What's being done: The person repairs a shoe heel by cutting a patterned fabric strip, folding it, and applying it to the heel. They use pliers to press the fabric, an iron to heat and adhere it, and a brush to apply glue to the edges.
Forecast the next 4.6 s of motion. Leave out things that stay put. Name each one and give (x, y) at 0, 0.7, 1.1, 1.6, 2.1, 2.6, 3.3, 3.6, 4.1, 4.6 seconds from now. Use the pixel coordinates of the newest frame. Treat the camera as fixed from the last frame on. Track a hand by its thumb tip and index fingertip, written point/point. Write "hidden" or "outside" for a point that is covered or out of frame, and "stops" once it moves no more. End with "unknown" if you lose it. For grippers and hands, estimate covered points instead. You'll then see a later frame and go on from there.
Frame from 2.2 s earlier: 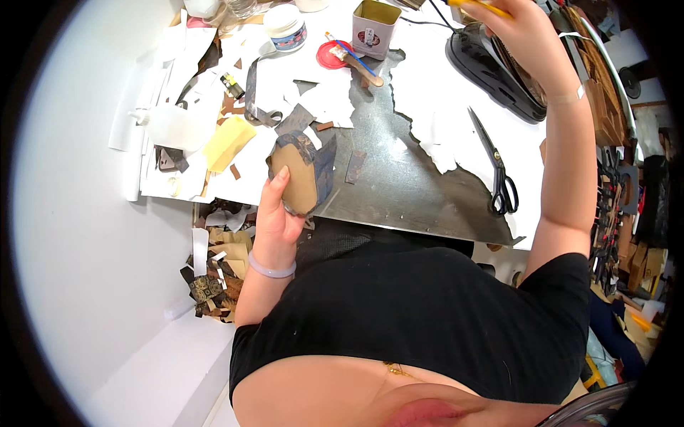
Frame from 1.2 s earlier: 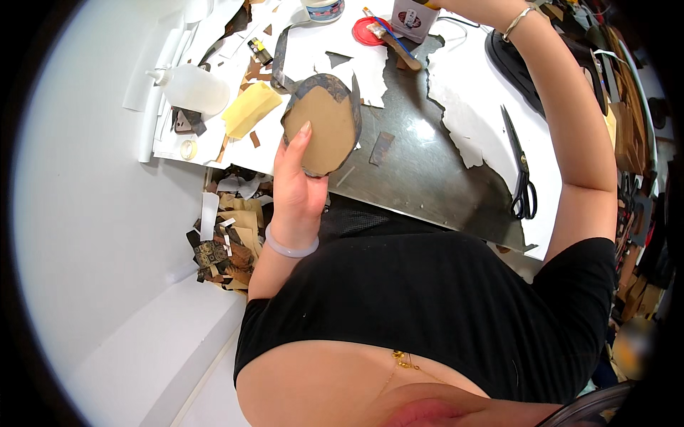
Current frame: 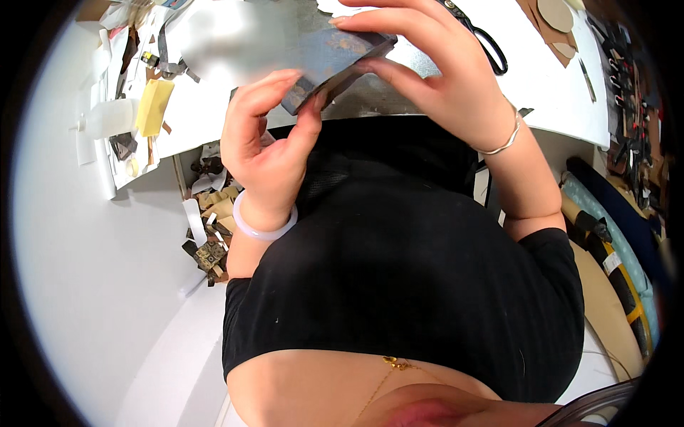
oval cardboard piece wrapped in patterned fabric: (337, 62) (333, 47) (327, 45) (331, 75) (327, 66) (323, 58) (304, 45) (309, 83) (309, 93) (277, 83)
left hand: (313, 102)/(291, 83) (328, 94)/(301, 86) (322, 84)/(298, 74) (321, 91)/(299, 72) (321, 98)/(292, 71) (320, 92)/(293, 69) (308, 83)/(283, 69) (279, 71)/(266, 60) (268, 83)/(262, 73) (262, 92)/(243, 83)
right hand: (373, 68)/(345, 24) (384, 80)/(355, 63) (373, 69)/(347, 27) (358, 45)/(340, 20) (366, 72)/(344, 45) (366, 88)/(333, 62) (348, 79)/(316, 56) (448, 33)/(448, 12) (484, 60)/(494, 46) (488, 46)/(483, 43)

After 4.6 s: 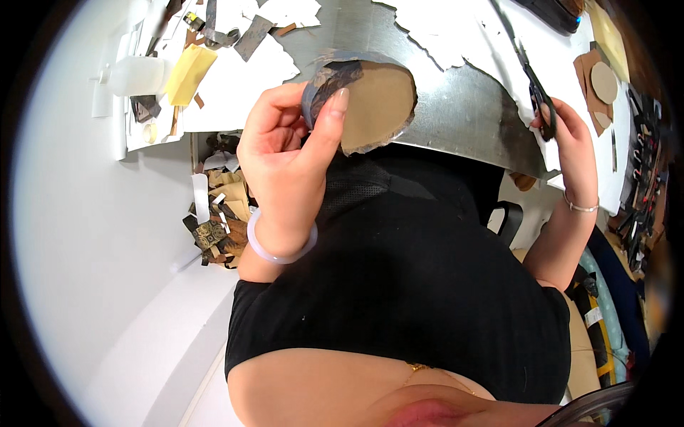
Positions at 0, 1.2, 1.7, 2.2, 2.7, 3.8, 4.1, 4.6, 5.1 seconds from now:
oval cardboard piece wrapped in patterned fabric: (360, 100) (387, 59) (403, 65) (404, 68) (406, 70) (274, 25) (398, 39) (423, 82) (448, 118)
black tailor's scissors: (529, 69) (475, 195) (473, 195) (470, 195) (468, 195) (461, 102) (507, 4) (495, 24) (477, 35)
left hand: (342, 105)/(321, 87) (355, 95)/(328, 79) (378, 103)/(357, 92) (379, 108)/(359, 97) (375, 109)/(357, 98) (282, 61)/(251, 63) (341, 39)/(322, 42) (423, 221)/outside (459, 214)/(480, 86)
right hand: (544, 109)/(538, 102) (552, 282)/(512, 237) (553, 285)/(512, 235) (550, 286)/(510, 237) (545, 290)/(510, 237) (500, 216)/(490, 156) (474, 52)/(471, 56) (479, 72)/(449, 64) (482, 82)/(430, 65)

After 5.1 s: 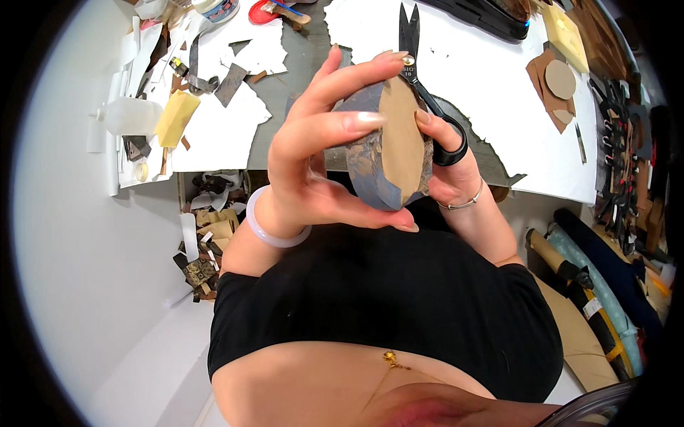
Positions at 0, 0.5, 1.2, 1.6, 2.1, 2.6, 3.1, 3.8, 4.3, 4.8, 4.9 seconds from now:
oval cardboard piece wrapped in patterned fabric: (387, 144) (318, 101) (351, 113) (354, 117) (362, 121) (369, 138) (380, 146) (382, 172) (383, 174) (379, 168) (378, 168)
black tailor's scissors: (409, 66) (497, 79) (474, 69) (451, 63) (460, 75) (479, 72) (483, 79) (458, 105) (455, 108) (464, 96) (466, 91)
left hand: (406, 223)/(381, 116) (375, 147)/(311, 101) (375, 129)/(342, 92) (377, 122)/(344, 74) (378, 134)/(369, 94) (332, 127)/(341, 110) (340, 140)/(340, 114) (342, 146)/(340, 122) (348, 150)/(351, 125) (356, 169)/(358, 138) (360, 171)/(358, 139)
right hand: (421, 106)/(377, 99) (481, 123)/(464, 126) (382, 139)/(423, 106) (379, 132)/(416, 107) (382, 137)/(421, 109) (397, 133)/(425, 112) (411, 140)/(432, 114) (411, 134)/(423, 127) (407, 136)/(417, 130) (407, 143)/(429, 125) (407, 147)/(432, 125)

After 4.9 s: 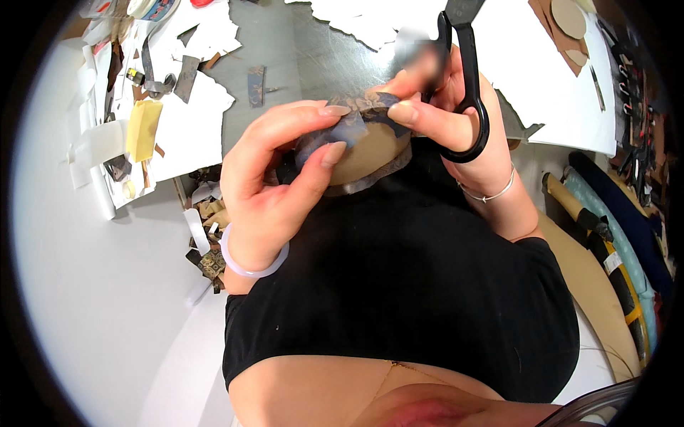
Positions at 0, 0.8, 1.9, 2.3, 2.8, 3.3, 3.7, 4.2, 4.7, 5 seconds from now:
oval cardboard piece wrapped in patterned fabric: (356, 144) (360, 140) (367, 137) (370, 143) (370, 138) (362, 103) (338, 53) (341, 68) (367, 99) (359, 110)
black tailor's scissors: (462, 27) (489, 15) (498, 15) (494, 19) (496, 16) outside outside (511, 33) (501, 17) (478, 6)
left hand: (334, 152)/(321, 114) (311, 155)/(274, 75) (363, 181)/(331, 129) (372, 182)/(351, 135) (367, 175)/(352, 121) (359, 127)/(327, 75) (329, 92)/(284, 41) (328, 92)/(319, 46) (331, 94)/(344, 77) (346, 100)/(354, 79)
right hand: (390, 112)/(421, 77) (410, 119)/(428, 67) (419, 118)/(437, 66) (417, 128)/(434, 74) (418, 118)/(436, 68) (412, 69)/(430, 31) (391, 60)/(436, 33) (383, 84)/(410, 62) (414, 79)/(441, 59) (402, 80)/(424, 61)

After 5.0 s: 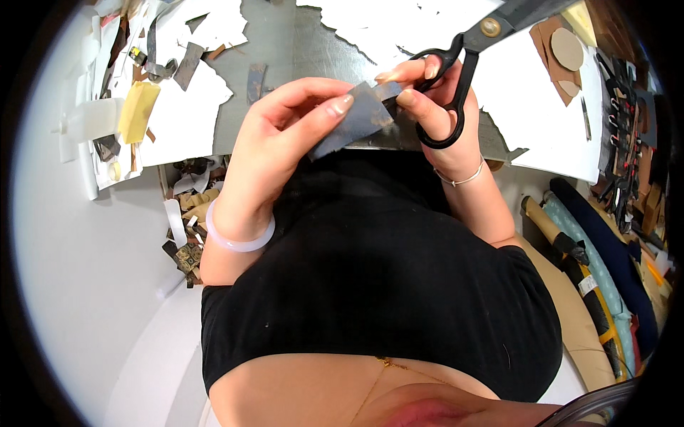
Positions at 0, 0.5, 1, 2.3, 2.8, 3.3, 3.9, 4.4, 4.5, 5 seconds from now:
oval cardboard piece wrapped in patterned fabric: (355, 120) (349, 154) (315, 105) (292, 146) (308, 129) (299, 135) (303, 129) (297, 125) (298, 125) (283, 118)
black tailor's scissors: (481, 34) (445, 19) (467, 30) (404, 19) stops
black and gold cordless iron: hidden hidden hidden hidden (438, 113) (425, 133) (423, 128) (421, 126) (419, 126) (420, 132)
left hand: (344, 108)/(354, 89) (362, 125)/(383, 85) (281, 60)/(325, 63) (252, 104)/(285, 100) (281, 90)/(304, 89) (275, 100)/(292, 96) (247, 96)/(280, 90) (240, 95)/(276, 82) (242, 95)/(278, 82) (243, 110)/(262, 81)
right hand: (399, 95)/(422, 80) (387, 106)/(404, 77) (479, 72)/(496, 58) unknown

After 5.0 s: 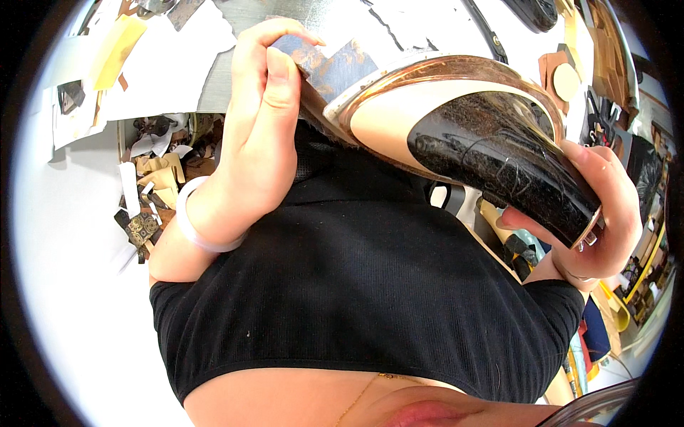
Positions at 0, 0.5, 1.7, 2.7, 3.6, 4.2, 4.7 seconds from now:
oval cardboard piece wrapped in patterned fabric: (326, 80) (325, 82) (334, 90) (348, 100) (292, 33) outside (368, 15)
black and gold cordless iron: (465, 133) (461, 134) (467, 146) (483, 148) outside hidden hidden
left hand: (282, 58)/(308, 31) (289, 58)/(311, 30) (315, 71)/(327, 45) (328, 92)/(334, 47) (221, 17)/outside (255, 6)/outside (354, 82)/(323, 1)

